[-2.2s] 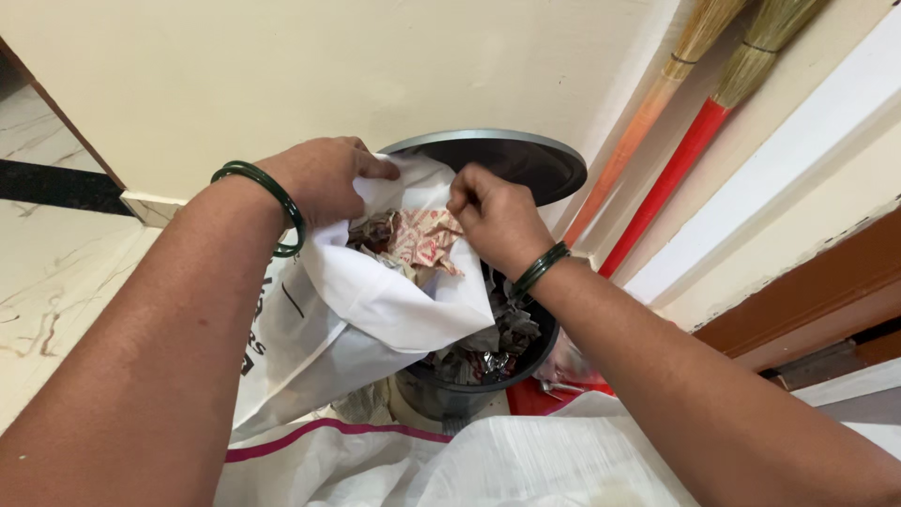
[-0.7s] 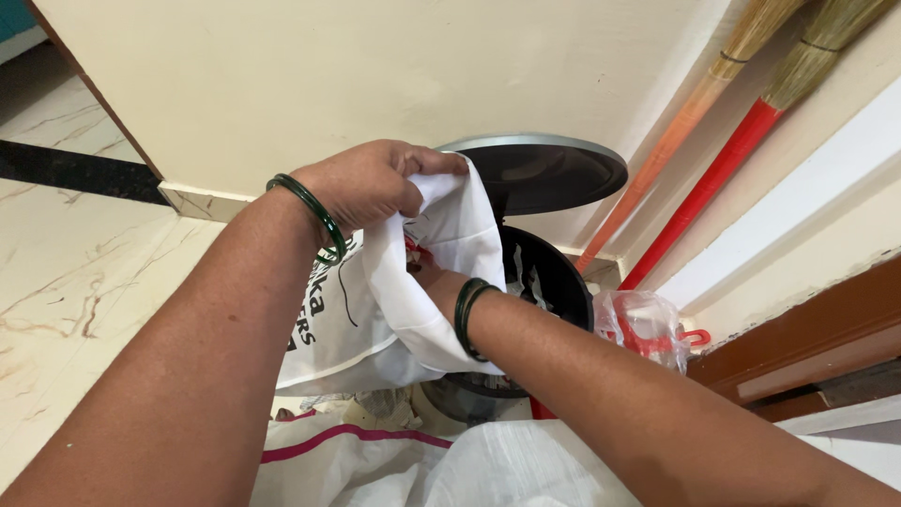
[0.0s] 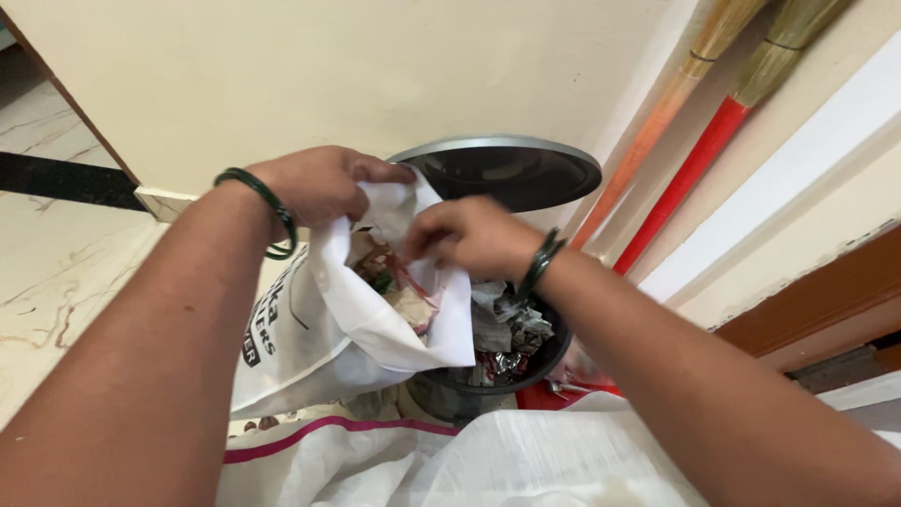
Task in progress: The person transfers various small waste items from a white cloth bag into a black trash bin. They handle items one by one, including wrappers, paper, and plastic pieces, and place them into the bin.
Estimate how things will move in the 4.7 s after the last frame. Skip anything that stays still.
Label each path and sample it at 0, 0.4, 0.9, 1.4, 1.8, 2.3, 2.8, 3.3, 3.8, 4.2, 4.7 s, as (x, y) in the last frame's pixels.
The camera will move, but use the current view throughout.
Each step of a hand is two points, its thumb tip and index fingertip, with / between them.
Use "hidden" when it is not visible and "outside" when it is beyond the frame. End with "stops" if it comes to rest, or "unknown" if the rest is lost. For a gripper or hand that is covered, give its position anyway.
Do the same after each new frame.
white cloth bag: (345, 307) (341, 308) (339, 312) (343, 311) (344, 313) (336, 313) (351, 305) (340, 315) (344, 311) (346, 315) (355, 329)
black bin lid with silver rim: (500, 172) (500, 172) (500, 172) (500, 172) (500, 172) (500, 172) (500, 172) (500, 172) (500, 172) (472, 176) (481, 175)
crumpled newspaper scrap: (518, 313) (510, 304) (492, 292) (498, 241) (505, 250) (395, 218) (383, 251) (359, 269) (359, 269) (359, 269) hidden
large printed newspaper piece: (487, 324) (487, 324) (487, 324) (487, 324) (487, 324) (487, 324) (487, 324) (487, 324) (477, 317) (471, 316) (461, 260)
left hand: (358, 215)/(420, 181) (347, 225)/(405, 190) (350, 223)/(405, 190) (351, 224)/(406, 189) (356, 222)/(405, 184) (363, 218)/(404, 188) (381, 233)/(443, 190) (338, 226)/(410, 197) (347, 226)/(410, 215) (368, 220)/(390, 176) (416, 237)/(442, 187)
right hand: (436, 254)/(411, 252) (533, 284)/(510, 295) (503, 303)/(487, 282) (499, 228)/(516, 206) (501, 203)/(506, 174) (410, 239)/(393, 204) (362, 333)/(344, 285) (463, 228)/(446, 229) (488, 329)/(491, 316) (478, 325)/(489, 308) (469, 245)/(483, 244)

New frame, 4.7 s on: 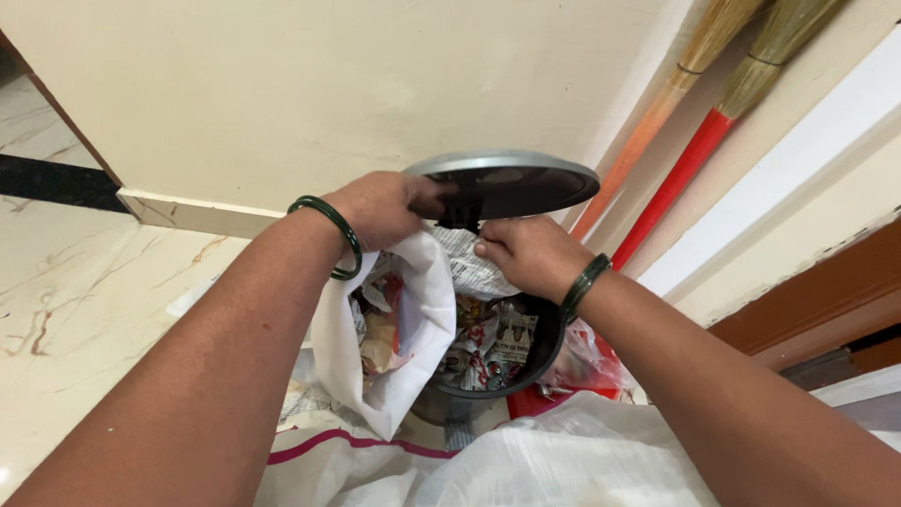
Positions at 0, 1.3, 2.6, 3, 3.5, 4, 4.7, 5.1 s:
white cloth bag: (366, 331) (385, 325) (375, 320) (381, 319) (380, 318) (381, 320) (383, 318) (356, 317)
black bin lid with silver rim: (501, 183) (487, 167) (482, 173) (491, 171) (500, 176) (492, 175) (493, 166) (491, 174)
large printed newspaper piece: (470, 263) (470, 225) (428, 190) (439, 182) (460, 196) (444, 185) (441, 185) (409, 234)
torn newspaper strip: hidden hidden (539, 220) (452, 252) hidden hidden hidden hidden
left hand: (426, 240)/(450, 192) (429, 189)/(420, 183) (412, 186)/(386, 169) (418, 176)/(405, 177) (447, 195)/(443, 201) (435, 188)/(429, 191) (444, 184)/(433, 189) (387, 201)/(407, 184)
right hand: (477, 249)/(490, 247) (494, 221)/(497, 207) (549, 189)/(552, 206) (475, 253)/(438, 243) (422, 328)/(401, 303) (430, 304)/(395, 295) (466, 219)/(446, 173) (418, 274)/(410, 214)

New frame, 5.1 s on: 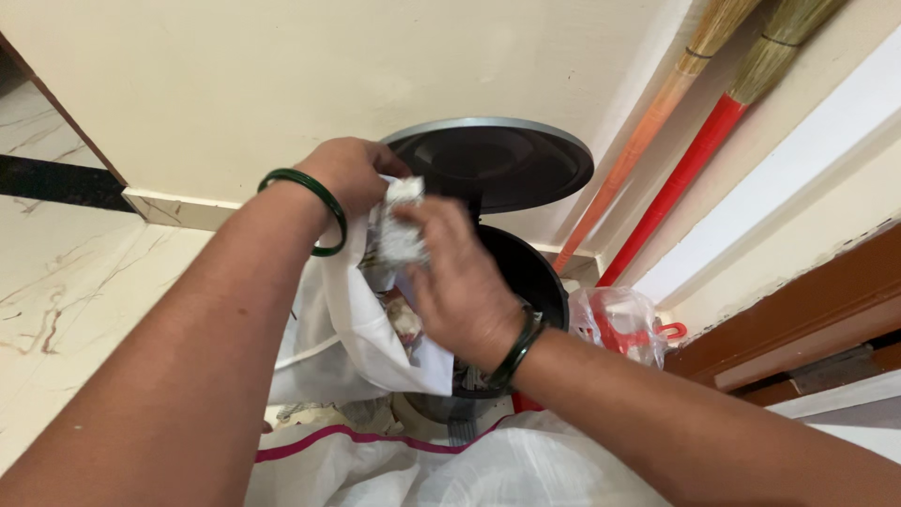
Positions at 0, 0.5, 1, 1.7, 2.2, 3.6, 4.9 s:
white cloth bag: (355, 313) (356, 315) (353, 312) (357, 328) (356, 335) (357, 332) (370, 279)
black bin lid with silver rim: (489, 163) (501, 172) (495, 171) (489, 173) (488, 175) (494, 186) (510, 173)
large printed newspaper piece: (400, 225) (387, 259) (365, 291) (365, 291) (365, 291) (365, 291) hidden
newspaper scrap with dark picture: (516, 335) (516, 335) (516, 335) (516, 335) (509, 340) (478, 236) (391, 223)
left hand: (385, 195)/(406, 177) (417, 222)/(429, 162) (407, 228)/(412, 164) (398, 228)/(393, 173) (416, 222)/(397, 191) (400, 247)/(387, 226) (424, 127)/(442, 145)
right hand: (416, 268)/(407, 207) (377, 352)/(347, 307) (379, 402)/(341, 351) (550, 310)/(526, 298) (528, 365)/(513, 315) (484, 228)/(485, 200) (379, 314)/(359, 275)

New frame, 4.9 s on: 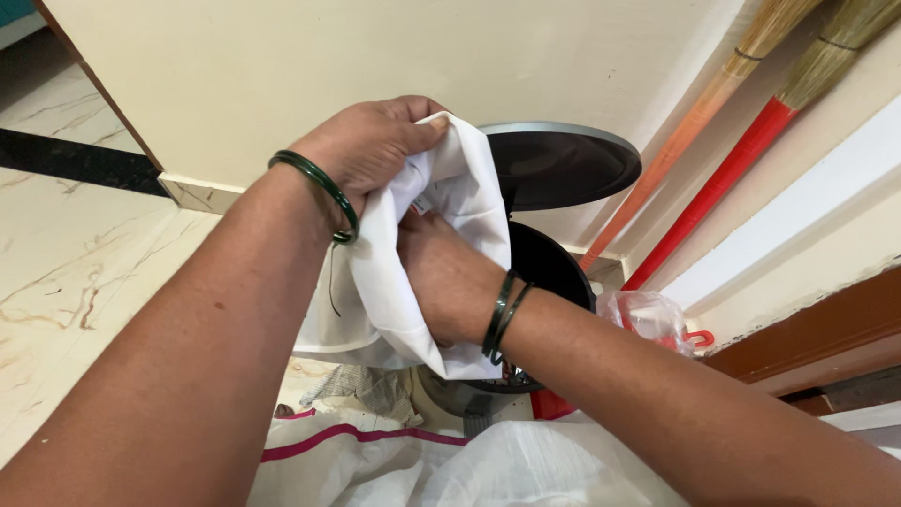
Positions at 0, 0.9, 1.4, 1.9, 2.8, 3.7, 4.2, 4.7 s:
white cloth bag: (391, 268) (390, 267) (383, 267) (385, 266) (403, 295) (407, 318) (418, 310) (411, 297)
black bin lid with silver rim: (549, 165) (549, 165) (549, 165) (549, 165) (531, 156) (508, 162) (531, 165) (520, 156)
wrinkled grey newspaper piece: (533, 328) (533, 328) (527, 331) (530, 295) (540, 291) (518, 256) (606, 248) (578, 197)
left hand: (453, 115)/(471, 134) (417, 116)/(425, 137) (417, 121)/(424, 142) (424, 112)/(423, 145) (451, 201)/(484, 143) (489, 209)/(482, 206) (454, 196)/(450, 192) (484, 219)/(454, 172)
right hand: (399, 303)/(380, 263) (549, 247)/(530, 254) (561, 345)/(549, 334) (534, 268)/(544, 238) (525, 271)/(537, 251) (505, 209)/(493, 213) (612, 205)/(632, 208) (565, 170)/(562, 179)

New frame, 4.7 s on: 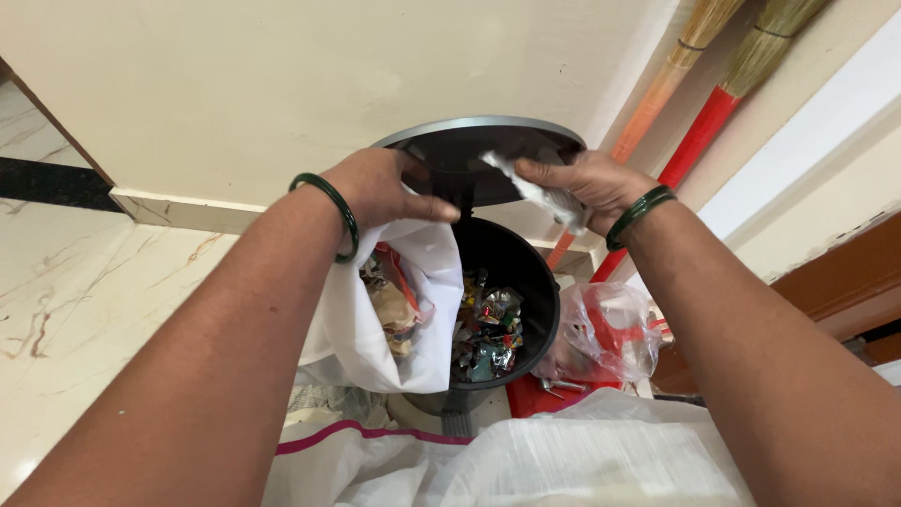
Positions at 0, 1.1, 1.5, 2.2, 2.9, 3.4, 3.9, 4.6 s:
white cloth bag: (383, 303) (360, 267) (345, 262) (362, 269) (365, 272) (355, 278) (350, 285) (334, 323)
black bin lid with silver rim: (479, 158) (498, 163) (498, 163) (498, 163) (498, 163) (498, 163) (481, 157) (481, 161)
wrinkled grey newspaper piece: (538, 194) (405, 107) (347, 239) (376, 243) stops
left hand: (449, 221)/(419, 177) (368, 107)/(387, 111) (386, 118)/(396, 137) (408, 146)/(416, 158) (413, 155)/(421, 168) (402, 161)/(415, 154) (371, 203)/(389, 145) (367, 236)/(379, 161)
right hand: (525, 169)/(524, 178) (423, 154)/(437, 113) (367, 270)/(351, 220) (378, 353)/(356, 301) (371, 364)/(348, 318) (385, 318)/(364, 290) (528, 259)/(517, 258) (492, 357)/(463, 339)

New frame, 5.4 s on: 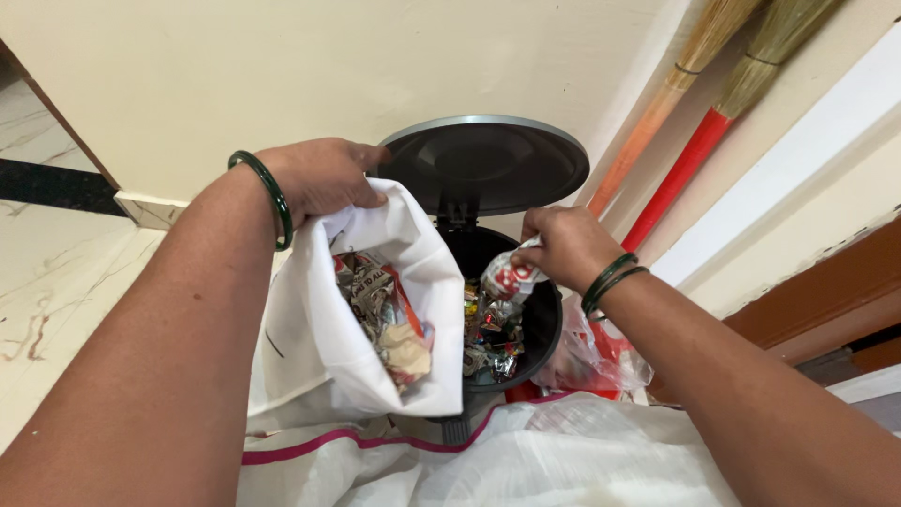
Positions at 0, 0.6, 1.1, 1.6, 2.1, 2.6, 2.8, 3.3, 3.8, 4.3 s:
white cloth bag: (359, 307) (370, 292) (392, 306) (400, 321) (392, 308) (397, 306) (383, 310) (360, 300) (355, 300) (368, 309)
black bin lid with silver rim: (481, 165) (480, 147) (479, 152) (496, 167) (485, 166) (492, 156) (497, 158) stops
newspaper piece with red lettering: (511, 275) (518, 228) (480, 224) (475, 244) (443, 198) (506, 183) (449, 211) (431, 240) (419, 219) (395, 257)
left hand: (384, 202)/(381, 158) (392, 147)/(392, 143) (457, 178)/(418, 151) (459, 216)/(448, 200) (431, 189)/(417, 179) (432, 183)/(426, 153) (440, 182)/(440, 148) (424, 152)/(416, 76) (393, 178)/(406, 135) (409, 181)/(440, 180)
right hand: (519, 262)/(534, 243) (526, 218)/(507, 209) (477, 224)/(480, 207) (466, 203)/(471, 204) (548, 184)/(550, 196) (491, 207)/(507, 172) (436, 217)/(457, 207) (423, 257)/(421, 228) (432, 223)/(447, 201) (401, 258)/(378, 239)

